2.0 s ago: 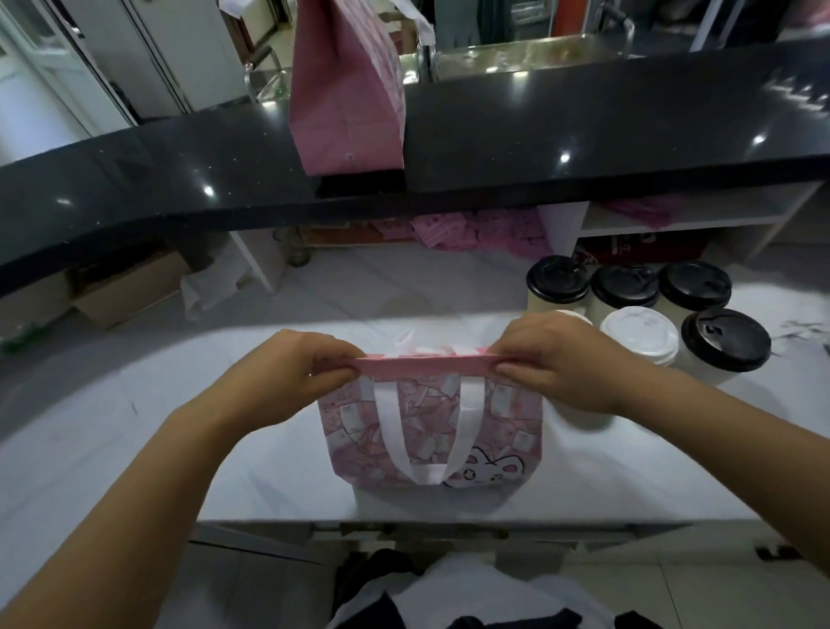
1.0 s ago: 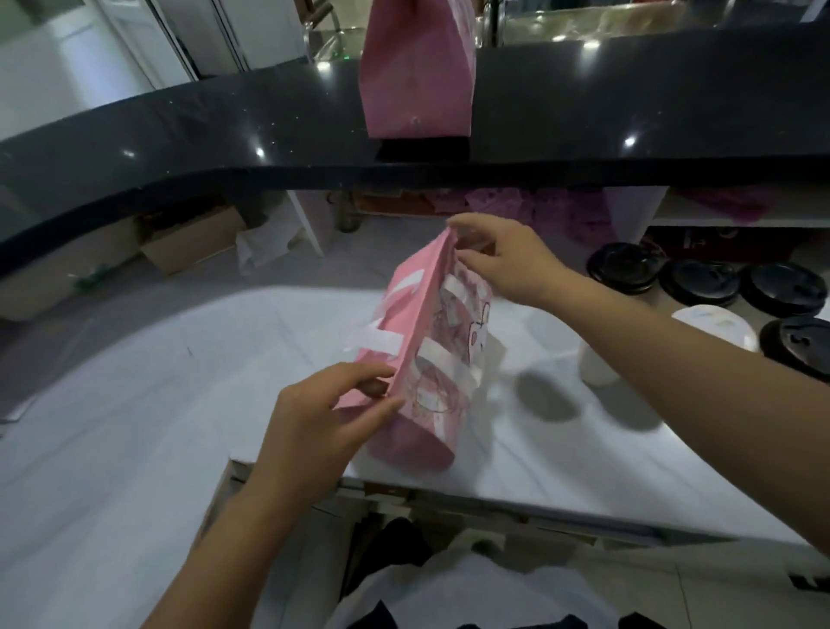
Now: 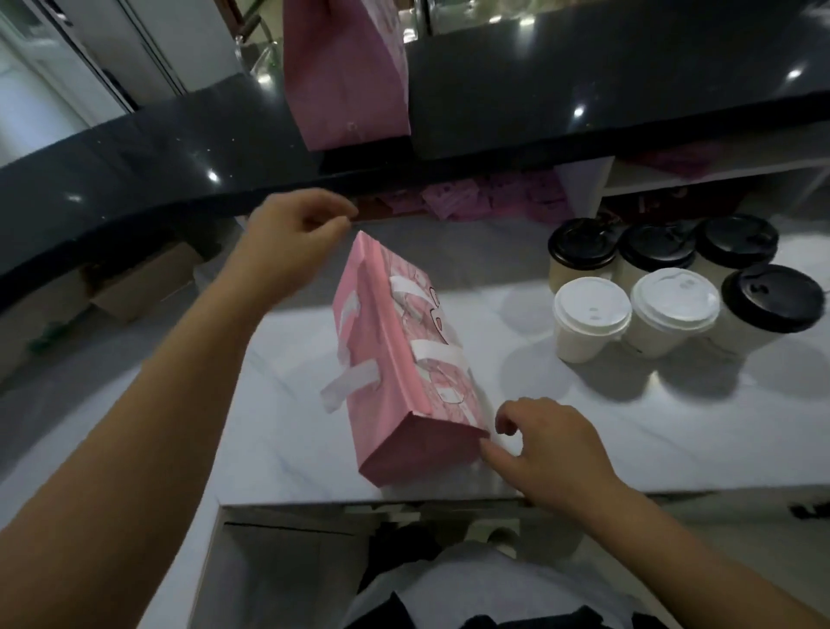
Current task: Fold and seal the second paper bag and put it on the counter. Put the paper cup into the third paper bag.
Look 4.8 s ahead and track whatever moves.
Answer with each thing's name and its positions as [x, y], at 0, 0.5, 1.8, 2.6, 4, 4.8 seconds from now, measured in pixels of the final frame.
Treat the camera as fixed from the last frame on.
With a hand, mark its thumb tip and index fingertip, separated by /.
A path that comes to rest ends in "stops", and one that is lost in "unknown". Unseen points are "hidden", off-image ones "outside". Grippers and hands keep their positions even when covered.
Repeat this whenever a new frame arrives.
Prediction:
pink cat-print bag with white handles: [405, 363] [410, 377] [402, 367] [347, 300] [478, 42] [463, 58]
left hand: [344, 224]/[359, 213] [412, 277]/[402, 289] [328, 433]/[335, 413] [245, 355]/[291, 330] [430, 166]/[397, 99] [394, 234]/[371, 165]
right hand: [473, 434]/[492, 425] [487, 451]/[496, 446] [454, 348]/[432, 347] [408, 291]/[374, 298] [486, 62]/outside [470, 159]/[497, 95]

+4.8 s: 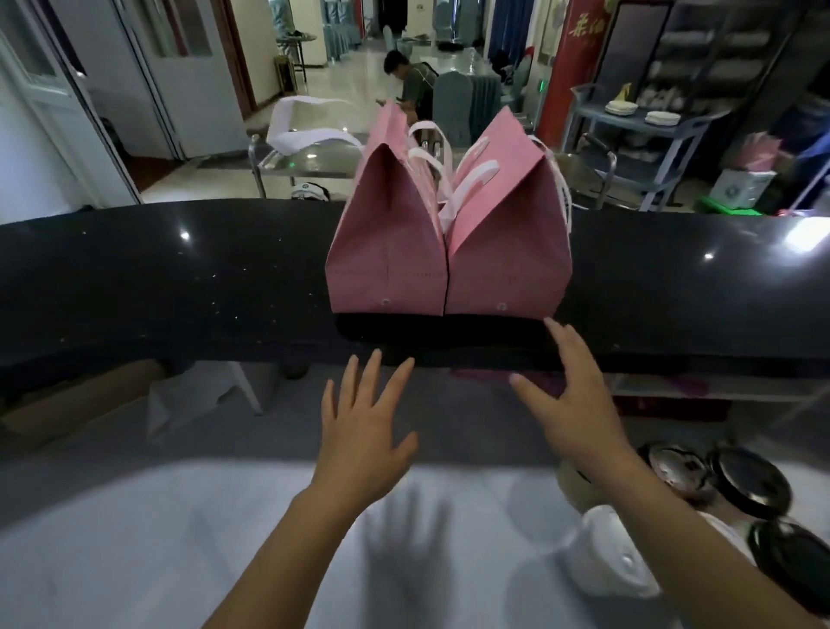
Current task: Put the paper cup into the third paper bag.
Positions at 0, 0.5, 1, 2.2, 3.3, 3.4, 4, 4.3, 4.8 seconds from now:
brown paper cup with black lid: [584, 482] [584, 482] [584, 482] [584, 482] [584, 482] [584, 482] [584, 482] [584, 482] [579, 465]
left hand: [415, 426]/[405, 353] outside/[209, 623] unknown
right hand: [514, 374]/[546, 317] outside/[308, 570] outside unknown

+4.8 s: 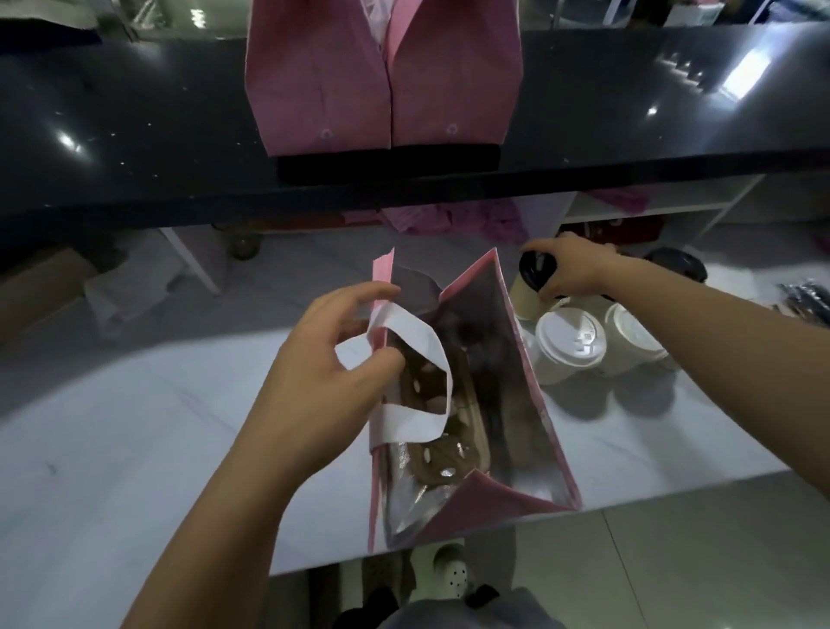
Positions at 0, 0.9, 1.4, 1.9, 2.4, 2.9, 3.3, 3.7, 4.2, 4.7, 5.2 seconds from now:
pink cat-print bag with white handles: [460, 409] [402, 417] [395, 425] [383, 433] [393, 450] [405, 458] [436, 437] [443, 424] [433, 424] [420, 434] [397, 432]
brown paper cup with black lid: [534, 283] [462, 407] [436, 432] [446, 442] [439, 477] [437, 480] [448, 471] stops
white paper cup with white lid: [565, 345] [565, 345] [565, 345] [565, 345] [565, 345] [565, 345] [565, 345] [569, 347] [565, 315] [476, 343] [428, 383]
left hand: [399, 336]/[401, 286] [336, 371]/[314, 310] [325, 367]/[302, 303] [308, 376]/[287, 316] [309, 387]/[288, 324] [320, 398]/[297, 341] [328, 375]/[328, 329] [357, 360]/[364, 317] [364, 366]/[350, 302] [334, 378]/[325, 307] [310, 380]/[312, 311]
right hand: [538, 301]/[521, 244] [443, 440]/[415, 338] [432, 467]/[400, 382] [453, 461]/[412, 394] [436, 501]/[405, 433] [438, 507]/[406, 433] [532, 331]/[513, 298] [582, 375]/[549, 311] [580, 348]/[538, 280] [483, 440]/[378, 317] [396, 417]/[376, 351]

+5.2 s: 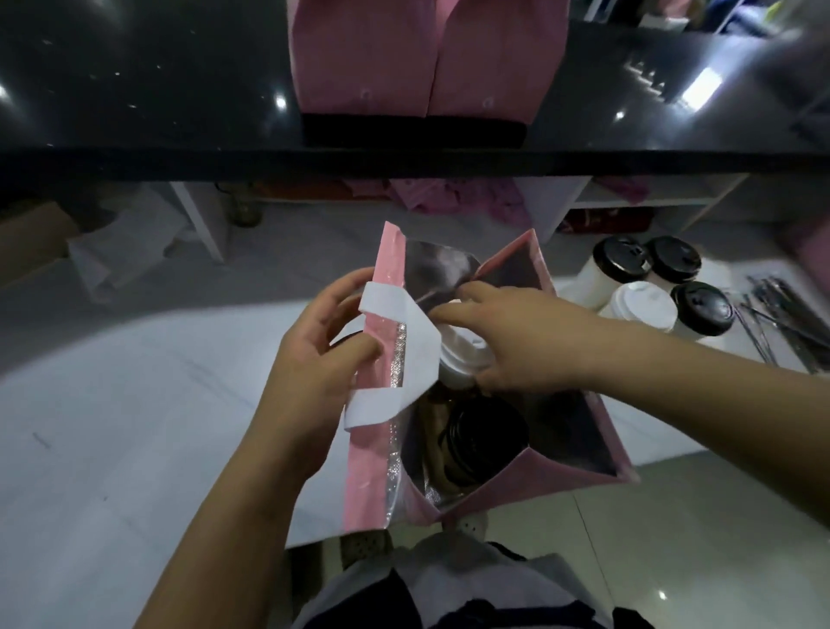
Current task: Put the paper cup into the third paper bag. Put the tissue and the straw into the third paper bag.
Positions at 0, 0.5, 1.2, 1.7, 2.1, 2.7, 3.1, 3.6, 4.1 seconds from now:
pink cat-print bag with white handles: [473, 389] [469, 389] [483, 383] [494, 383] [490, 384] [580, 369] [552, 362] [524, 355] [521, 328]
white paper cup with white lid: [463, 353] [453, 365] [448, 371] [455, 356] stops
left hand: [381, 338]/[384, 269] [374, 338]/[387, 265] [384, 337]/[391, 265] [451, 336]/[418, 290] [381, 519]/[376, 465] [563, 485]/[499, 392] [497, 393]/[486, 349] [458, 421]/[436, 340] [461, 343]/[454, 305]
right hand: [458, 378]/[424, 317] [446, 377]/[415, 326] [445, 379]/[412, 335] [532, 247]/[519, 220] [553, 241]/[565, 250] [661, 300]/[633, 296] [612, 365]/[595, 330] [588, 385]/[585, 314] [599, 337]/[572, 284]

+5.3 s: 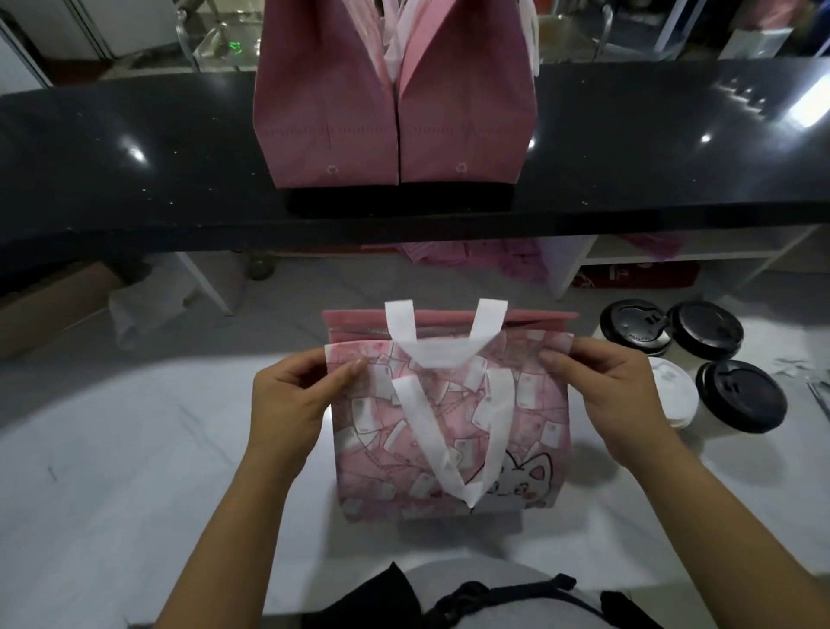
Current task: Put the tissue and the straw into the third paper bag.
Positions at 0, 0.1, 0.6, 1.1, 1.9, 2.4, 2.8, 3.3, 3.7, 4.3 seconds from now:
pink cat-print bag with white handles: [450, 418] [449, 414] [448, 430] [445, 452] [441, 427] [445, 439] [438, 438] [426, 443] [434, 446] [439, 449]
left hand: [357, 361]/[358, 345] [358, 353]/[358, 339] [360, 354]/[350, 319] [343, 378]/[359, 381] [324, 404]/[344, 381] [426, 414]/[431, 367] [385, 389]/[409, 365] [320, 379]/[342, 357] [317, 372]/[341, 353] [349, 427]/[403, 370]
right hand: [541, 354]/[540, 335] [539, 346]/[541, 330] [542, 356]/[547, 303] [546, 375]/[534, 357] [562, 402]/[555, 385] [490, 398]/[474, 386] [494, 395]/[499, 390] [543, 404]/[532, 401] [561, 412]/[544, 406] [530, 429]/[548, 411]

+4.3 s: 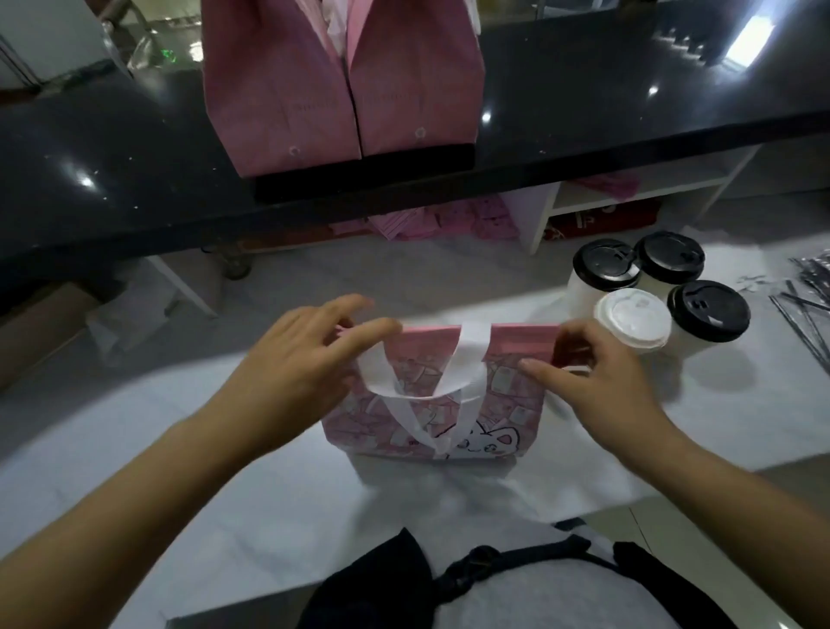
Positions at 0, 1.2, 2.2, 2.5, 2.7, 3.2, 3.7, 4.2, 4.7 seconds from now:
pink cat-print bag with white handles: [438, 392] [456, 389] [484, 401] [480, 412] [479, 417] [447, 399] [459, 404] stops
left hand: [351, 392]/[393, 326] [400, 384]/[412, 375] [449, 396]/[443, 396] [391, 380]/[408, 379] [362, 400]/[371, 389] [284, 451]/[312, 424] [381, 455]/[307, 304] outside outside
right hand: [520, 364]/[535, 345] [439, 417]/[452, 396] [511, 411]/[543, 421] [556, 421]/[590, 425] [583, 420]/[610, 422] [602, 425]/[623, 441] [590, 381]/[574, 339] [796, 510]/outside outside

